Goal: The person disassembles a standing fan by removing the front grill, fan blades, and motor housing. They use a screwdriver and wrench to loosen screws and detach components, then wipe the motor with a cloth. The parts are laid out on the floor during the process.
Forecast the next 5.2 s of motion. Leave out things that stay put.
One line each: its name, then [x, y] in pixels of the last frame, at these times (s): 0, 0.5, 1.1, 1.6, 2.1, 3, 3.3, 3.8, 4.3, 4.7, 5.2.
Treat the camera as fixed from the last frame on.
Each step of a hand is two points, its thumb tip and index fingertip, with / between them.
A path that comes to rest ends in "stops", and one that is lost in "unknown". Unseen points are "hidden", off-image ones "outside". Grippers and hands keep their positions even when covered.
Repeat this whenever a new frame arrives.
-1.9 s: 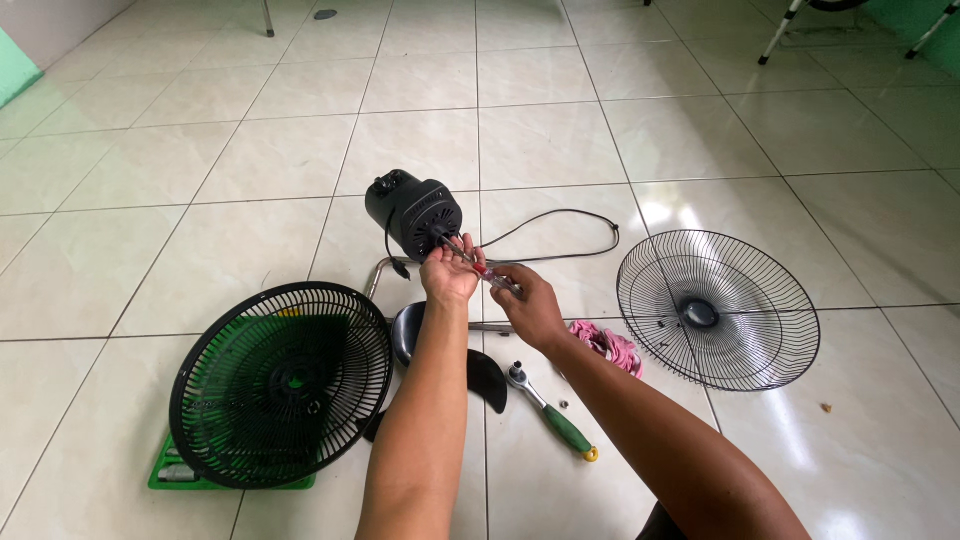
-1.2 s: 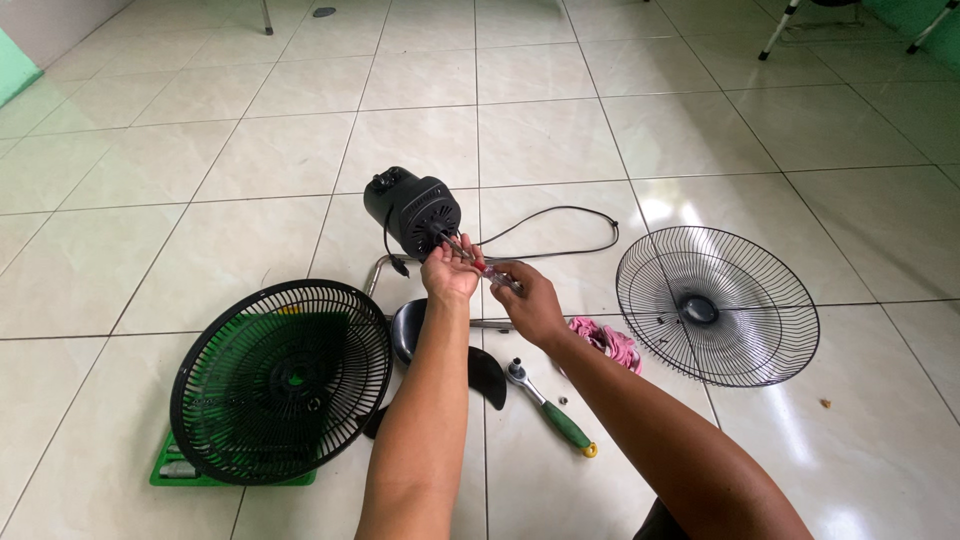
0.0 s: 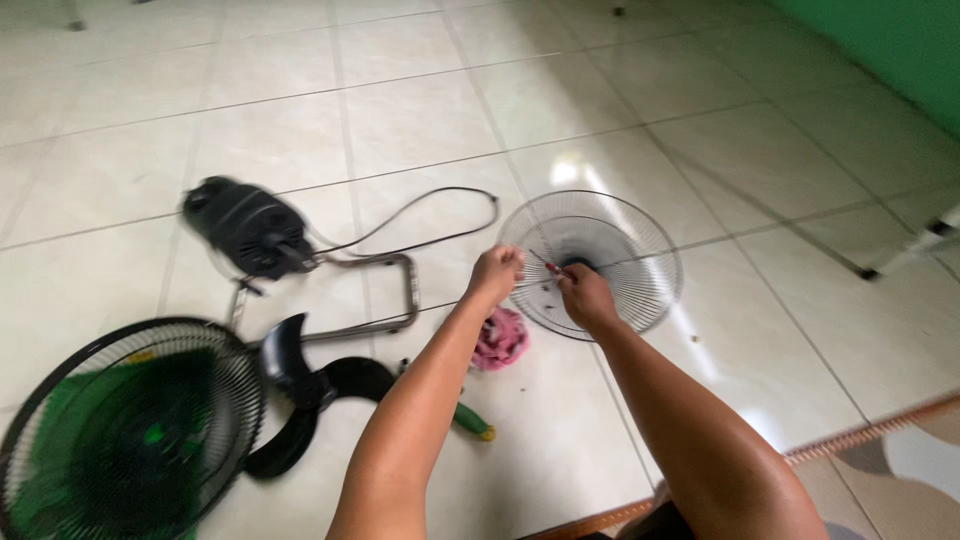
screwdriver with clear and red handle: [555, 270] [418, 313] [409, 361] stops
black fan motor on metal stand: [247, 226] [247, 226] [247, 226] [253, 237] [248, 236] [241, 239] [240, 236] [240, 238] [230, 239] [248, 238] [248, 238]
small black knob: hidden hidden hidden [236, 207] [235, 202] [234, 204] [239, 201] [243, 201] [135, 113] [232, 174] [502, 235]
left hand: [522, 255]/[524, 257] [319, 247]/[309, 233] [227, 231]/[208, 219] [248, 219]/[246, 207] [246, 220]/[242, 208] [251, 199]/[236, 188] [256, 201]/[246, 200] [256, 196]/[237, 197] [175, 120]/[165, 121] [243, 165]/[239, 163] [489, 242]/[488, 199]
right hand: [559, 275]/[564, 271] [436, 316]/[434, 309] [290, 226]/[310, 175] [255, 254]/[257, 216] [253, 255]/[255, 214] [256, 257]/[255, 215] [250, 257]/[248, 215] [248, 259]/[248, 218] [254, 260]/[256, 218] [263, 222]/[262, 171] [502, 221]/[484, 224]

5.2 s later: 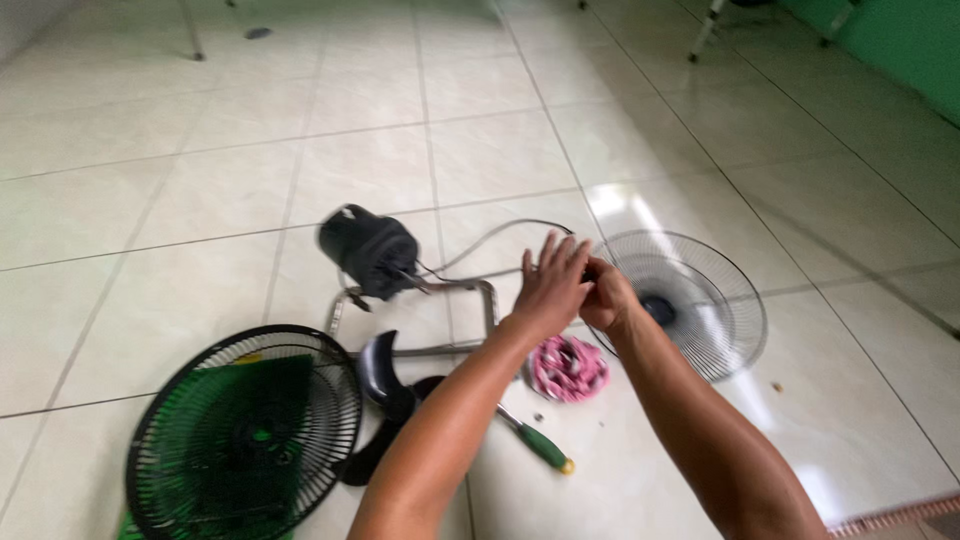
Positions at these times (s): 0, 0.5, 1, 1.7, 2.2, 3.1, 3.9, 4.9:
black fan motor on metal stand: [369, 251] [369, 251] [369, 251] [369, 251] [369, 251] [369, 251] [378, 252] [449, 284]
black three-blade fan propeller: [399, 405] [399, 405] [416, 402] [447, 373] [596, 265] [675, 315] [686, 313] [686, 313]
pink cloth: [567, 368] [567, 368] [574, 390] [574, 378] [631, 362] [698, 389] [503, 362] [526, 353]
black plastic fan grille: [246, 438] [246, 438] [246, 438] [246, 438] [246, 438] [240, 456] [213, 468] [213, 468]
small black knob: [590, 274] [649, 339] [636, 336] stops
left hand: [585, 282]/[587, 240] [519, 334]/[519, 294] [438, 402]/[438, 373] [460, 389]/[453, 343] [537, 331]/[525, 285] [392, 402]/[396, 385] [399, 367]/[400, 356] [507, 358]/[488, 365]
right hand: [589, 260]/[569, 262] [652, 347]/[652, 332] [563, 367]/[563, 341] [553, 326]/[556, 337] [634, 288]/[628, 305] [700, 317]/[716, 311] [512, 313]/[506, 293] [523, 309]/[525, 290]

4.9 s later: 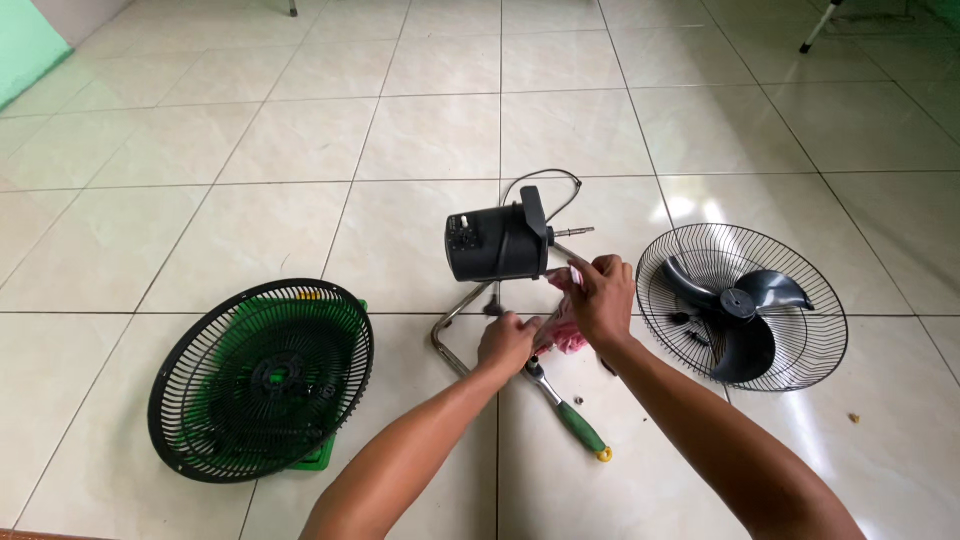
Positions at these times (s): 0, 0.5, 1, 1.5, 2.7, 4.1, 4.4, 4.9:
pink cloth: [566, 320] [571, 340] [526, 341] [477, 305] [455, 270] [468, 291] [469, 300] [466, 274]
left hand: [542, 330]/[523, 335] [476, 286]/[456, 285] [466, 249]/[457, 257] [476, 273]/[464, 244] [467, 247]/[463, 240] [455, 229]/[465, 217] [456, 231]/[463, 231] [469, 277]/[440, 237]
right hand: [566, 283]/[571, 264] [565, 285]/[566, 262] [524, 258]/[532, 237] [493, 265]/[486, 229] [481, 273]/[484, 252] [473, 275]/[485, 215] [476, 274]/[486, 221] [564, 228]/[582, 207]

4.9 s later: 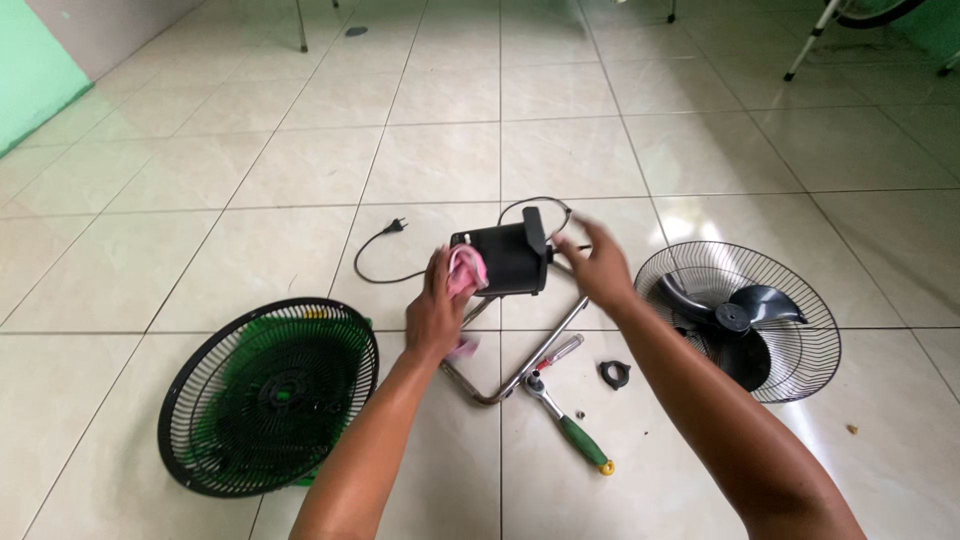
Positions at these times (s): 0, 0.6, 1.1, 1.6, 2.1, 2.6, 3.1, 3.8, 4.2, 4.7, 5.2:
screwdriver with clear and red handle: [550, 357] [550, 357] [550, 357] [550, 357] [545, 362] [565, 334] [589, 311] [581, 306] stops
black fan motor on metal stand: [502, 258] [491, 259] [484, 254] [454, 258] [458, 255] [453, 257] [454, 251] [459, 250] stops
pink cloth: [465, 282] [397, 311] stops
left hand: [469, 288]/[440, 249] [482, 310]/[448, 289] [454, 269]/[456, 264] [417, 280]/[426, 279] [464, 378]/[469, 361] [454, 364]/[471, 359] [454, 344]/[454, 321] [468, 302]/[458, 300] [466, 301]/[457, 295] [472, 306]/[458, 300] [466, 310]/[462, 300]
right hand: [559, 238]/[575, 218] [557, 268]/[554, 256] [546, 276]/[537, 267] [518, 270]/[508, 275] [563, 364]/[565, 357] [602, 341]/[596, 328] [616, 339]/[618, 329] [500, 290]/[494, 271] [498, 290]/[502, 282] [495, 293]/[503, 278] [475, 306]/[511, 247]

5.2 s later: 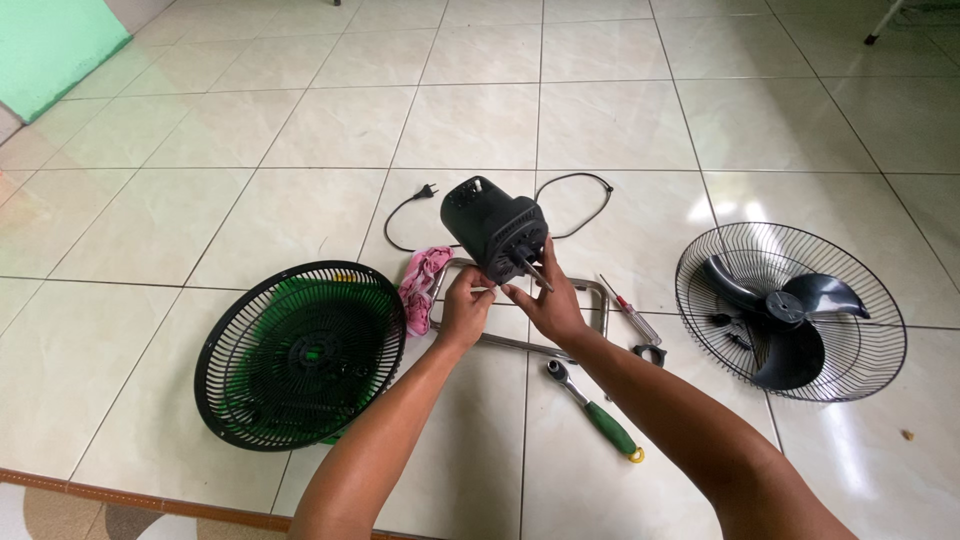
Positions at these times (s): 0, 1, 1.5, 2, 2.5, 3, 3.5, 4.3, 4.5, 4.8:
left hand: [494, 291]/[491, 280] [490, 280]/[493, 285] [503, 284]/[491, 277] [507, 284]/[497, 282] [511, 281]/[493, 277] [507, 282]/[498, 270] [506, 279]/[494, 266] [503, 280]/[493, 269] [503, 284]/[486, 270] [476, 332]/[468, 310]
right hand: [504, 289]/[546, 229] [499, 288]/[537, 225] [521, 274]/[529, 241] [534, 262]/[533, 250] [524, 274]/[527, 252] [522, 276]/[518, 258] [519, 282]/[524, 259] [518, 280]/[519, 259] [525, 283]/[534, 261] [599, 288]/[600, 284]

